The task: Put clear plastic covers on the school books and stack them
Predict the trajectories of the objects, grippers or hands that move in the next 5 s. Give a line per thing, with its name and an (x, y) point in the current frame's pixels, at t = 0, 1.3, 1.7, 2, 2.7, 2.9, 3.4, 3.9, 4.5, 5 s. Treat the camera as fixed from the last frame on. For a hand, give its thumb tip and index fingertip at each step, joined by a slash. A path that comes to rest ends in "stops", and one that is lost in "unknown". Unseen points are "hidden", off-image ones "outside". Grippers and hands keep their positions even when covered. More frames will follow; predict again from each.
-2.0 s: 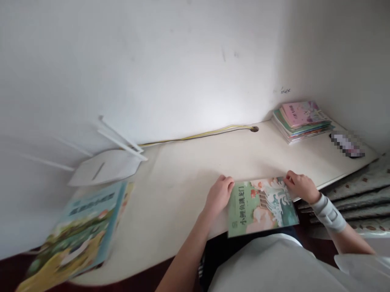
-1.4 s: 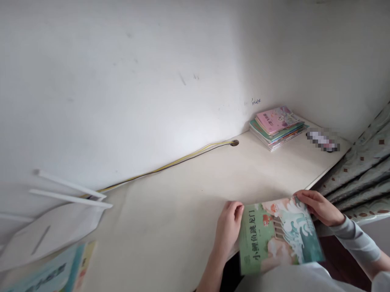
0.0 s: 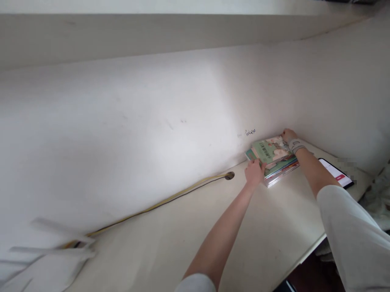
light blue picture book: outside outside outside outside outside outside outside outside (173, 281) (168, 284)
clear plastic book cover: hidden (194, 244) (162, 232) (180, 275) (202, 264) (194, 268) stops
left hand: (265, 164)/(260, 162) (139, 266)/(147, 268) outside/(143, 289) outside outside outside outside outside outside/(153, 289) outside/(160, 291)
right hand: (281, 134)/(282, 134) (218, 239)/(217, 221) (188, 273)/(194, 234) (236, 270)/(216, 267) (234, 280)/(228, 253) (235, 277)/(229, 252) (236, 276)/(232, 251) (234, 280)/(227, 256) (224, 285)/(221, 256) outside/(208, 266)

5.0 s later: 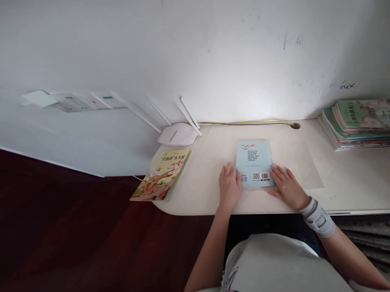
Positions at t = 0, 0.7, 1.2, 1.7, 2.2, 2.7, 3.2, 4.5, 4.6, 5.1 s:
light blue picture book: (255, 163) (267, 163) (264, 161) (267, 162) (268, 166) (270, 166) (271, 165) stops
left hand: (239, 173)/(236, 168) (283, 170)/(297, 157) (293, 174)/(296, 167) (296, 175)/(299, 168) (298, 182)/(299, 174) (289, 182)/(294, 174) (291, 179)/(295, 175) (288, 183)/(295, 181) stops
right hand: (269, 189)/(268, 172) (296, 175)/(302, 163) (304, 174)/(303, 164) (306, 173)/(304, 163) (305, 173)/(304, 164) (305, 173)/(304, 164) (304, 173)/(303, 165) (302, 173)/(304, 163) (302, 165)/(303, 156) (296, 151)/(299, 141)

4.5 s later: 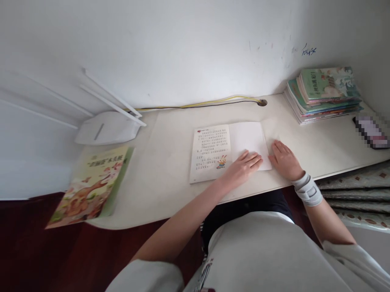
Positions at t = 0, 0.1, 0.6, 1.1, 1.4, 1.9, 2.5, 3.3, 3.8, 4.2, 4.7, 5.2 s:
light blue picture book: (230, 151) (231, 151) (230, 150) (234, 147) (236, 150) (238, 149) (242, 149) (244, 148) (248, 148) (252, 147) (254, 145) (256, 146)
clear plastic book cover: (235, 151) (235, 151) (234, 150) (237, 147) (237, 149) (238, 149) (239, 149) (237, 149) (242, 148) (245, 147) stops
left hand: (256, 167)/(263, 163) (255, 167)/(262, 163) (254, 166)/(262, 163) (258, 165)/(264, 162) (261, 166)/(268, 163) (251, 165)/(258, 156) (253, 166)/(263, 159) (219, 158)/(209, 142) (219, 158)/(209, 144) (220, 158)/(214, 147) stops
right hand: (270, 153)/(272, 143) (269, 146)/(271, 136) (263, 132)/(267, 121) (262, 132)/(265, 121) (261, 133)/(266, 121) (263, 131)/(267, 121) (268, 128)/(271, 120) (239, 154)/(237, 148) (245, 153)/(245, 147) (247, 151)/(248, 145) (249, 149)/(251, 143) (255, 149)/(255, 145)

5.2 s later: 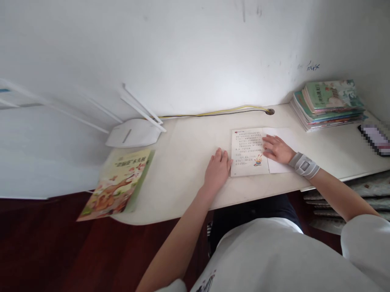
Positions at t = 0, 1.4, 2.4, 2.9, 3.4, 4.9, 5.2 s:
light blue picture book: (265, 151) hidden (281, 146) (280, 147) (282, 148) (279, 150) (279, 150)
clear plastic book cover: (257, 152) (271, 149) (264, 149) (264, 149) (265, 149) stops
left hand: (230, 161)/(226, 153) (244, 156)/(241, 147) (245, 160)/(243, 150) (252, 165)/(244, 152) (253, 166)/(245, 152) (252, 162)/(243, 150) (253, 162)/(244, 150)

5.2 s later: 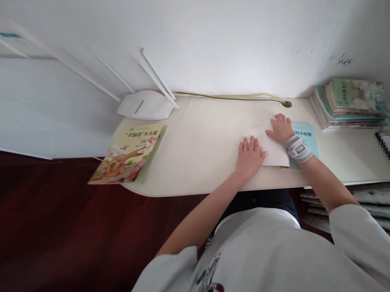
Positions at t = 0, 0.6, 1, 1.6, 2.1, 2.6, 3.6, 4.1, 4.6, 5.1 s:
light blue picture book: (291, 144) (289, 145) (290, 144) (288, 145) (287, 145) (284, 145) (282, 147) (282, 149) (289, 153) (291, 151)
clear plastic book cover: (280, 144) (279, 145) (281, 144) (281, 144) (281, 144) (281, 144) (275, 146) (264, 137) (281, 146) (292, 152)
left hand: (265, 152)/(256, 139) (267, 153)/(261, 140) (281, 165)/(287, 157) (284, 166)/(288, 158) (281, 166)/(286, 157) (279, 166)/(283, 157) (243, 137)/(241, 142) (271, 117)/(279, 124) (294, 140)/(289, 124) (305, 157)/(300, 139)
right hand: (266, 130)/(270, 124) (271, 120)/(271, 115) (276, 127)/(278, 116) (276, 130)/(274, 122) (272, 130)/(273, 119) (271, 134)/(270, 123) (265, 138)/(265, 124) (283, 118)/(273, 114) (309, 132)/(291, 127) (311, 153)/(313, 140)

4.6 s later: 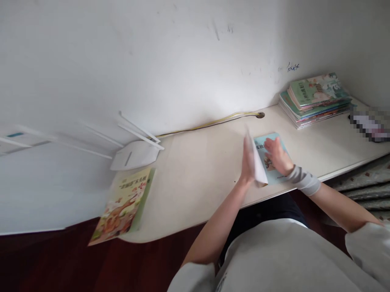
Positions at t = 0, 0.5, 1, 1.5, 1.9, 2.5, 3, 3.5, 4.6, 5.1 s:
light blue picture book: (268, 160) (273, 157) (265, 164) (265, 163) (254, 162) (251, 160) stops
clear plastic book cover: (257, 156) (274, 156) (264, 159) (263, 158) (254, 158) (251, 157) stops
left hand: (265, 148)/(259, 133) (286, 159)/(279, 142) (235, 151)/(231, 153) (233, 151)/(232, 154) (224, 148)/(225, 144) (245, 157)/(240, 147) (249, 155)/(243, 144) (249, 158)/(245, 147) (226, 152)/(226, 147) (224, 150)/(225, 151)
right hand: (280, 135)/(267, 133) (292, 153)/(292, 139) (263, 139)/(260, 127) (278, 138)/(279, 130) (270, 140)/(267, 136) (247, 162)/(248, 148) (247, 149)/(248, 141) (243, 157)/(244, 146) (243, 148)/(240, 143) (268, 136)/(271, 141)

